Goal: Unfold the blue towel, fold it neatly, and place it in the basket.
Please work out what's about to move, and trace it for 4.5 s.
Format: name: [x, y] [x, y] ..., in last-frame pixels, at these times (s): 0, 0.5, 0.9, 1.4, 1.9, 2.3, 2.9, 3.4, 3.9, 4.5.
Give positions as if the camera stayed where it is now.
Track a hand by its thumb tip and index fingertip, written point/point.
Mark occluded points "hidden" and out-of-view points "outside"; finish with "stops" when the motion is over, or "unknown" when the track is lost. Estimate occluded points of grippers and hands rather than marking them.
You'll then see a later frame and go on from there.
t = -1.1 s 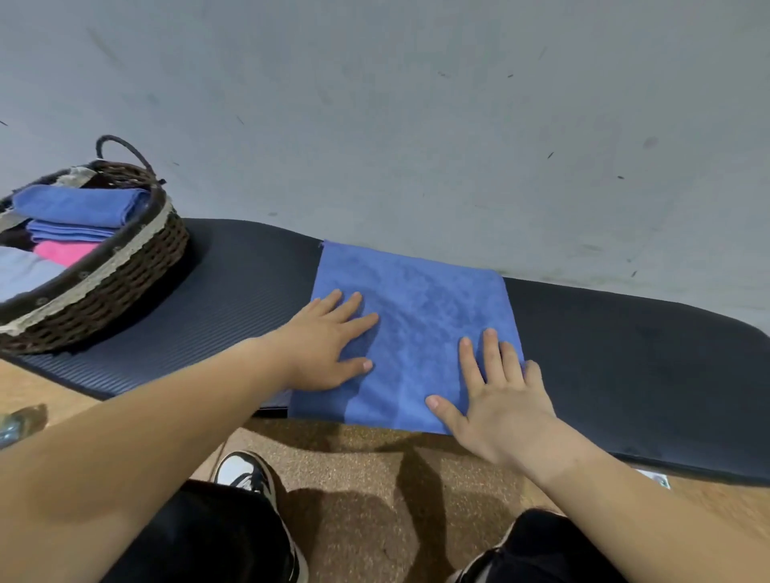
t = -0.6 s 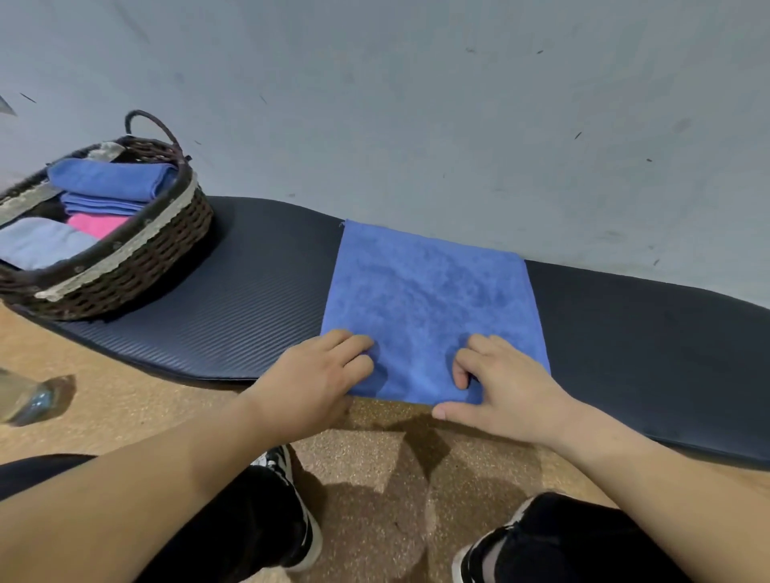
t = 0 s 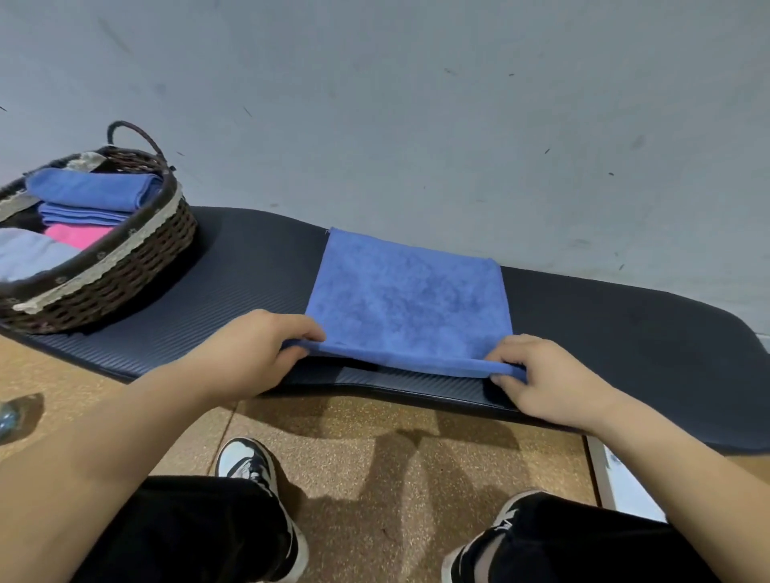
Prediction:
blue towel: [411, 307] [418, 345] [409, 329] [408, 331] [394, 325] [378, 316] [445, 342] [437, 328] [433, 326] [478, 333]
left hand: [303, 345]/[322, 337] [312, 330]/[326, 327] [316, 281]/[321, 282] [337, 305]/[317, 289] [327, 274]/[321, 283] [333, 240]/[324, 246] [471, 299]/[464, 285] [430, 334]/[387, 301] [421, 319]/[407, 300] [482, 305]/[472, 302]
right hand: [498, 377]/[493, 384] [530, 354]/[518, 360] [487, 281]/[484, 288] [476, 289]/[481, 275] [420, 343]/[430, 294] [416, 322]/[427, 282] [489, 290]/[483, 319] [454, 316]/[465, 286] [447, 338]/[444, 296] [494, 320]/[480, 316]

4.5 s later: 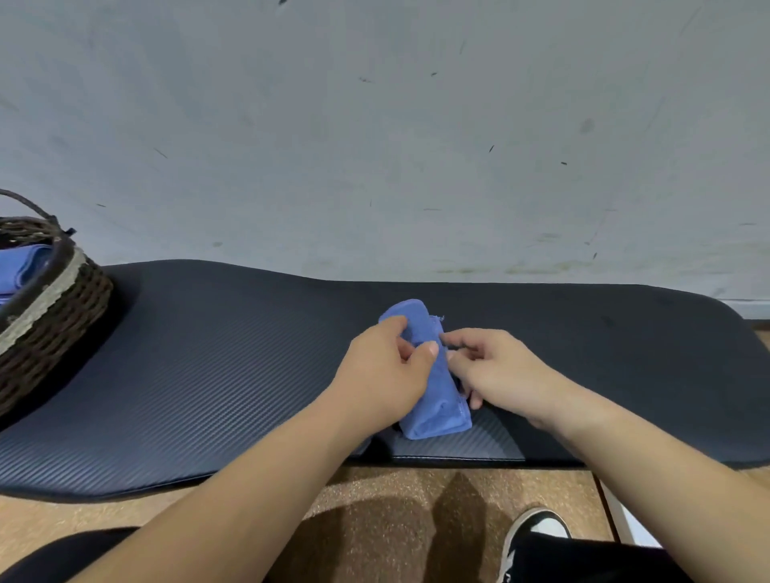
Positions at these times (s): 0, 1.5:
blue towel: [431, 375] [23, 370]
left hand: [428, 345]/[417, 342] outside
right hand: [447, 357]/[432, 353] [28, 350]/[101, 367]

